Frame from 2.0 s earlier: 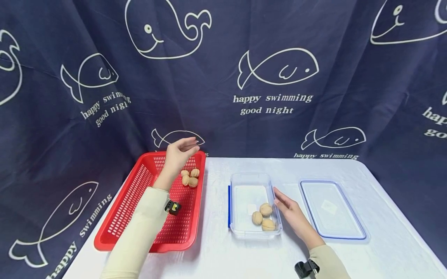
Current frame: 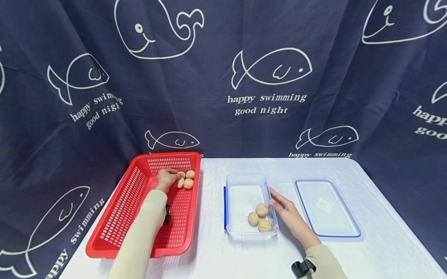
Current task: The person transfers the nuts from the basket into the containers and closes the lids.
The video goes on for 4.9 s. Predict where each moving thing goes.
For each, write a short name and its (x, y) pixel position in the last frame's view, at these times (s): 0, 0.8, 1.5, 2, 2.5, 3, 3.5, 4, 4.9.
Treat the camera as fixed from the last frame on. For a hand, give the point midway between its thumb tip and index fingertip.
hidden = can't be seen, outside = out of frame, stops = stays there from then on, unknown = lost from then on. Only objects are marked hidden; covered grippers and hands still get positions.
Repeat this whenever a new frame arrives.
walnut: (181, 174) (178, 167) (190, 155) (211, 150) (241, 160) (254, 174) (254, 186) (255, 192) (255, 198)
left hand: (183, 174) (180, 166) (191, 154) (213, 149) (242, 157) (256, 173) (258, 186) (259, 193) (257, 198)

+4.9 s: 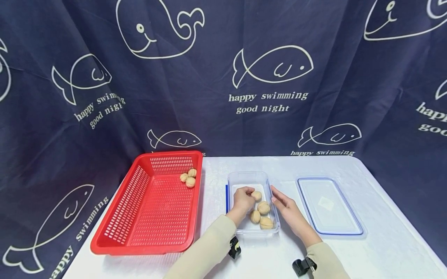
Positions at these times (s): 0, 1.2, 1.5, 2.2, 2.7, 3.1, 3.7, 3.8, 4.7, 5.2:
walnut: (184, 177) (184, 177) (184, 177) (184, 177) (184, 177) (184, 177) (184, 177) (184, 177) (181, 165) (187, 153)
left hand: (259, 196) (260, 169) (252, 153) (198, 143) (183, 160) (184, 174) (186, 179) (186, 179) (182, 165) (189, 153)

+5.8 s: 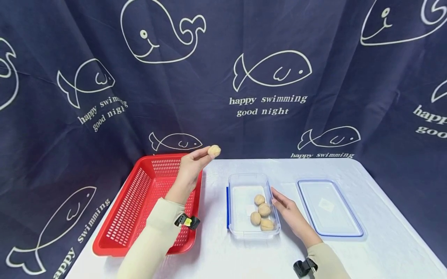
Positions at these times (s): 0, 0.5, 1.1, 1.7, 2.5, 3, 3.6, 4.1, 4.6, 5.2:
walnut: (214, 151) (241, 170) (253, 192) (254, 199) (254, 202) stops
left hand: (217, 152) (243, 171) (256, 193) (258, 201) (257, 204) (257, 204) (263, 189) (245, 158) (199, 151) (191, 173)

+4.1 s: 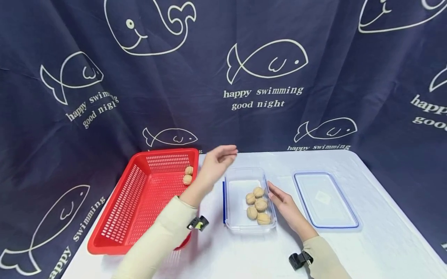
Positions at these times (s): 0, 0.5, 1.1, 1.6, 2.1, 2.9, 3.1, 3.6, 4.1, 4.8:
walnut: (187, 180) (187, 180) (187, 180) (186, 180) (186, 178) (181, 162) (184, 158) (202, 157) (225, 165) (245, 173)
left hand: (240, 154) (193, 147) (186, 169) (190, 180) (189, 178) (184, 160) (188, 157) (206, 156) (230, 165) (250, 173)

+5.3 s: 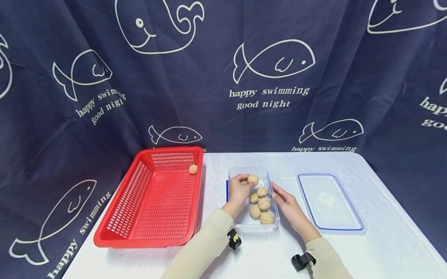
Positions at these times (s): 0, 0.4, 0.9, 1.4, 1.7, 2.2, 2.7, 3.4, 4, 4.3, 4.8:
left hand: (258, 181) (257, 186) (255, 187) (255, 186) (255, 181) (256, 149) (215, 123) (185, 147) (191, 165) (195, 170) (196, 171)

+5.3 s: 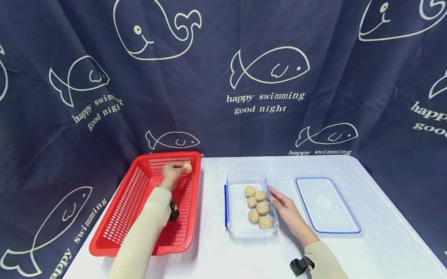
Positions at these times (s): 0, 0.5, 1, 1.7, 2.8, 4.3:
walnut: (187, 168) (191, 154) (212, 143) (248, 154) (259, 176) (258, 185)
left hand: (189, 168) (193, 154) (215, 143) (251, 154) (262, 178) (265, 172)

